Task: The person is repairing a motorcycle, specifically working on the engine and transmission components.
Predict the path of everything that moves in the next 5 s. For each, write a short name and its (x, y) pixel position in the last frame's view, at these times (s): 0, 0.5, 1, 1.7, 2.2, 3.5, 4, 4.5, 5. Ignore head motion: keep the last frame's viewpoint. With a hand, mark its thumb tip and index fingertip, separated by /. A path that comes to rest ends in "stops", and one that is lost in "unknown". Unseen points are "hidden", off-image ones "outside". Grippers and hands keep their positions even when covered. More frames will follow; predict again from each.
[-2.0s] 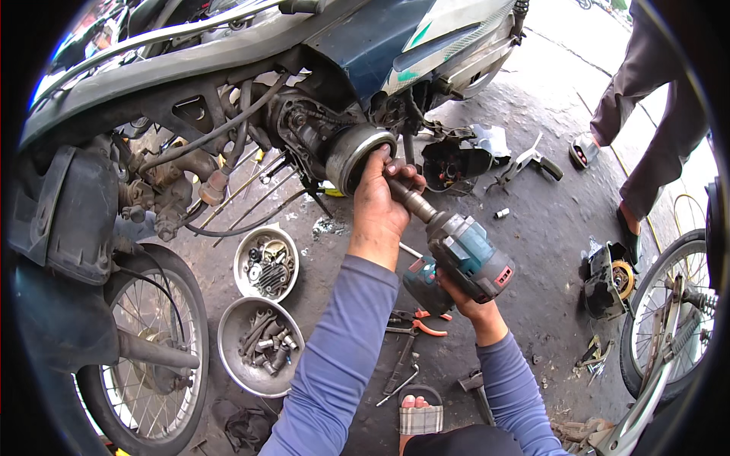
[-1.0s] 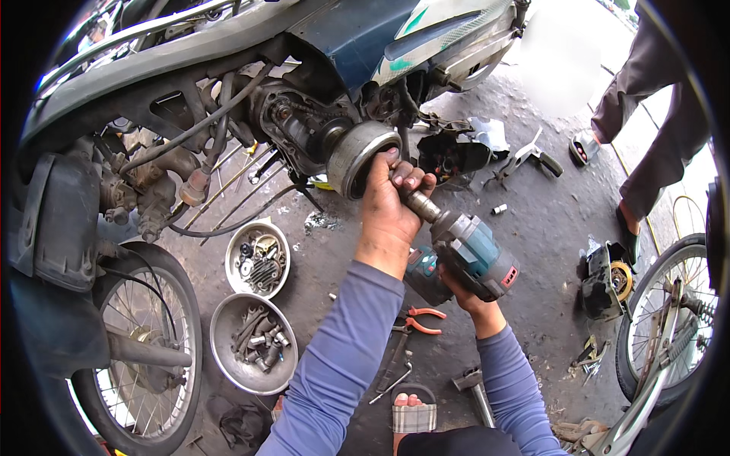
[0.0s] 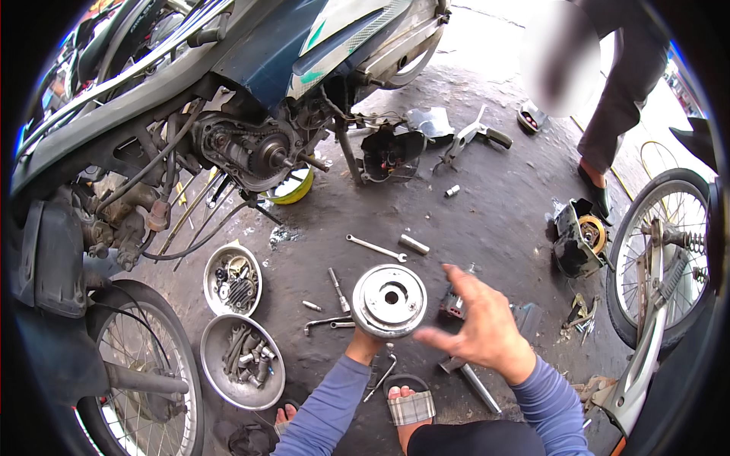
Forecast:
round metal flywheel rotor: (389, 301) (393, 336) (411, 334) (413, 341) (415, 338) (433, 328) (436, 317) (447, 307) (457, 301)
left hand: (400, 304)/(403, 281) (416, 343)/(414, 303) (427, 340)/(420, 311) (429, 342)/(420, 309) (423, 330)/(422, 303) (435, 320)/(437, 294) (445, 321)/(440, 289) (446, 315)/(442, 306) (443, 311)/(443, 296)
right hand: (428, 332)/(456, 271) (394, 384)/(413, 293) (413, 376)/(418, 295) (417, 383)/(417, 298) (420, 376)/(420, 291) (422, 384)/(417, 288) (428, 358)/(451, 272) (442, 351)/(442, 263) (456, 335)/(460, 268)

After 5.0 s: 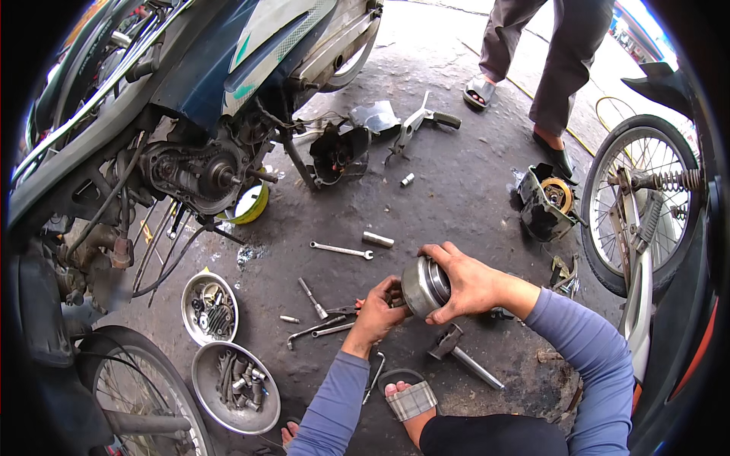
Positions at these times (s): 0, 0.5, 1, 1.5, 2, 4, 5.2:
round metal flywheel rotor: (427, 286) (434, 291) (441, 175) (436, 154) stops
teal cordless impact wrench: (498, 311) (498, 311) (498, 311) (498, 311) (498, 311) (498, 311) (323, 281)
cylindrical flywheel puller: (396, 298) (409, 317) (361, 341) (344, 376) (326, 325) (219, 388) hidden
left hand: (418, 299)/(416, 285) (404, 303)/(419, 310) (388, 345)/(379, 339) (370, 376)/(361, 379) (340, 323)/(338, 323) (237, 389)/(226, 378) (223, 193)/(234, 208)
right hand: (435, 320)/(426, 253) (444, 319)/(433, 259) (445, 197)/(450, 152) (438, 172)/(443, 136) (415, 205)/(407, 186) (280, 375)/(272, 350) (327, 300)/(316, 281)

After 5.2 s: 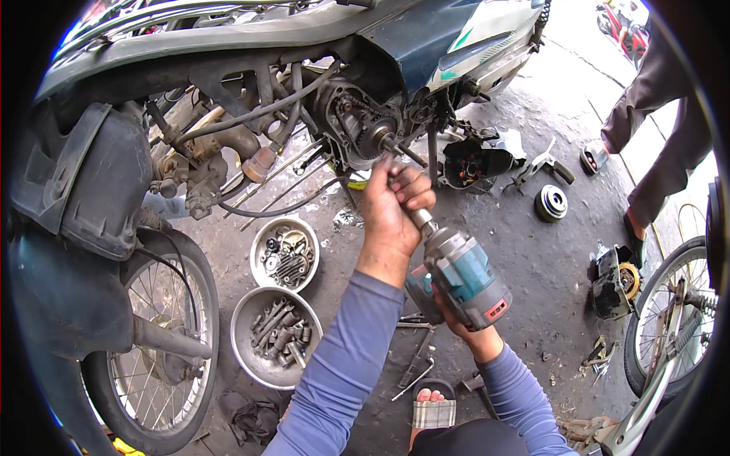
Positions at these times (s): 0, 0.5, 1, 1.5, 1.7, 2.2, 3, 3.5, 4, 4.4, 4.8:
teal cordless impact wrench: (462, 277) (474, 225) (479, 220) (477, 204) (470, 212) (472, 211) (475, 208) (489, 237) (509, 323) (506, 316) (506, 322)
long slim socket extension: hidden hidden hidden (377, 126) (377, 128) (379, 133) (381, 131) (399, 164) (460, 258) (493, 268) (494, 271)
small engine bolt: hidden hidden hidden hidden hidden hidden hidden (380, 171) (328, 251) (309, 258) hidden
left hand: (382, 155)/(390, 174) (395, 115)/(392, 141) (396, 110)/(394, 128) (374, 116)/(392, 125) (362, 132)/(383, 123) (375, 140)/(363, 120) (372, 138)/(362, 121) (366, 148)/(375, 147) (330, 252)/(329, 249) (317, 264)/(317, 259) (352, 209)/(343, 200)
right hand: (431, 294)/(431, 273) (435, 248)/(435, 235) (444, 242)/(443, 225) (436, 227)/(440, 211) (432, 230)/(438, 212) (442, 228)/(438, 217) (442, 225)/(439, 213) (457, 262)/(458, 240) (500, 319)/(503, 305) (521, 326)/(520, 305) (416, 190)/(425, 174)

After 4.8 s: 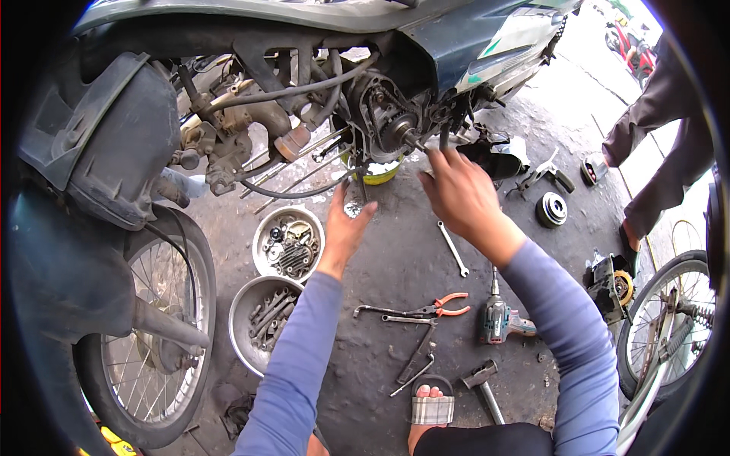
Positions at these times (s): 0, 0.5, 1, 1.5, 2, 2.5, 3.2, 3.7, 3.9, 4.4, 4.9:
metal-handled hammer: (482, 380) (482, 380) (482, 380) (482, 380) (482, 380) (480, 380) (502, 371) (497, 377) (506, 381) (510, 371) (506, 363)
yellow-handled screwdriver: hidden hidden hidden hidden hidden hidden hidden (292, 132) (285, 142) (267, 171) (295, 271)
metal timing chain: hidden (318, 200) (323, 195) (324, 189) (333, 191) hidden hidden hidden hidden hidden hidden
left hand: (363, 201)/(354, 193) (291, 227)/(289, 220) (291, 226)/(294, 223) (288, 224)/(285, 218) (304, 229)/(303, 218) (368, 376)/(370, 368) (249, 421)/(240, 408) (268, 211)/(257, 202) (251, 186)/(242, 179) (243, 194)/(247, 196) (303, 259)/(302, 256)
right hand: (432, 185)/(441, 171) (425, 148)/(428, 146) (413, 146)/(429, 151) (408, 132)/(426, 163) (501, 176)/(496, 199) (477, 359)/(487, 357) (482, 382)/(486, 383) (482, 386)/(490, 383) (495, 384)/(504, 381) (494, 377)/(500, 382) (488, 367)/(492, 368)

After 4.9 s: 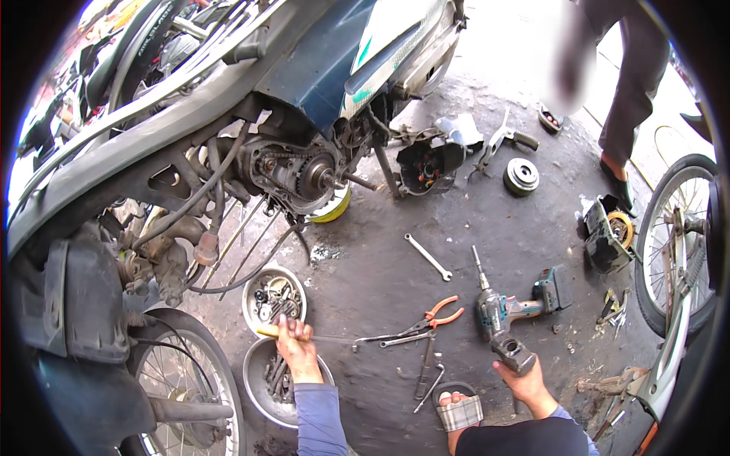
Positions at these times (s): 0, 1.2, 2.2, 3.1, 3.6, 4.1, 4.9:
metal-handled hammer: (513, 356) (530, 348) (575, 259) (588, 188) (580, 180) (595, 211) (583, 240)
yellow-handled screwdriver: (279, 332) (487, 162) (486, 151) (487, 158) (487, 159) (491, 166) (486, 179)
left hand: (286, 316)/(285, 313) (468, 174)/(464, 157) (460, 162)/(451, 145) (458, 168)/(445, 154) (460, 174)/(445, 161) (459, 174)/(449, 165) (455, 186)/(449, 175)
right hand: (496, 365)/(501, 363) (512, 353)/(517, 344) (565, 285)/(551, 279) (555, 193)/(551, 222) (581, 185)/(567, 207) (595, 227)/(564, 233) (559, 240)/(550, 260)

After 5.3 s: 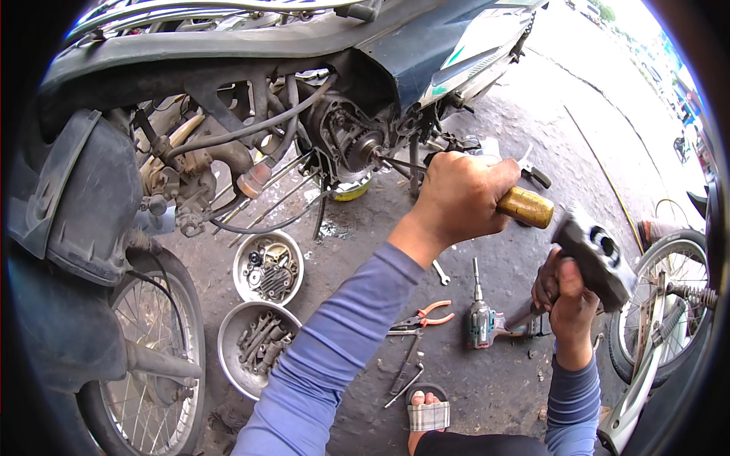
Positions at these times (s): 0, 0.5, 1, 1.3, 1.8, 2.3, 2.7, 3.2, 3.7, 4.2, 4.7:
metal-handled hammer: (593, 259) (587, 262) (578, 269) (577, 273) (569, 275) (569, 279) (459, 345) (445, 368) stops
yellow-handled screwdriver: (511, 202) (508, 207) (505, 213) (503, 215) (500, 223) (496, 226) (479, 329) (369, 352) (350, 278) (323, 259) (307, 250)
right hand: (576, 261)/(553, 262) (564, 260)/(546, 270) (555, 268)/(541, 278) (549, 270)/(537, 283) (536, 275)/(527, 288) (541, 277)/(531, 292) (455, 361)/(458, 348) (405, 291)/(383, 301) (357, 202)/(354, 211) (375, 164)/(372, 146) (372, 160)/(369, 148)

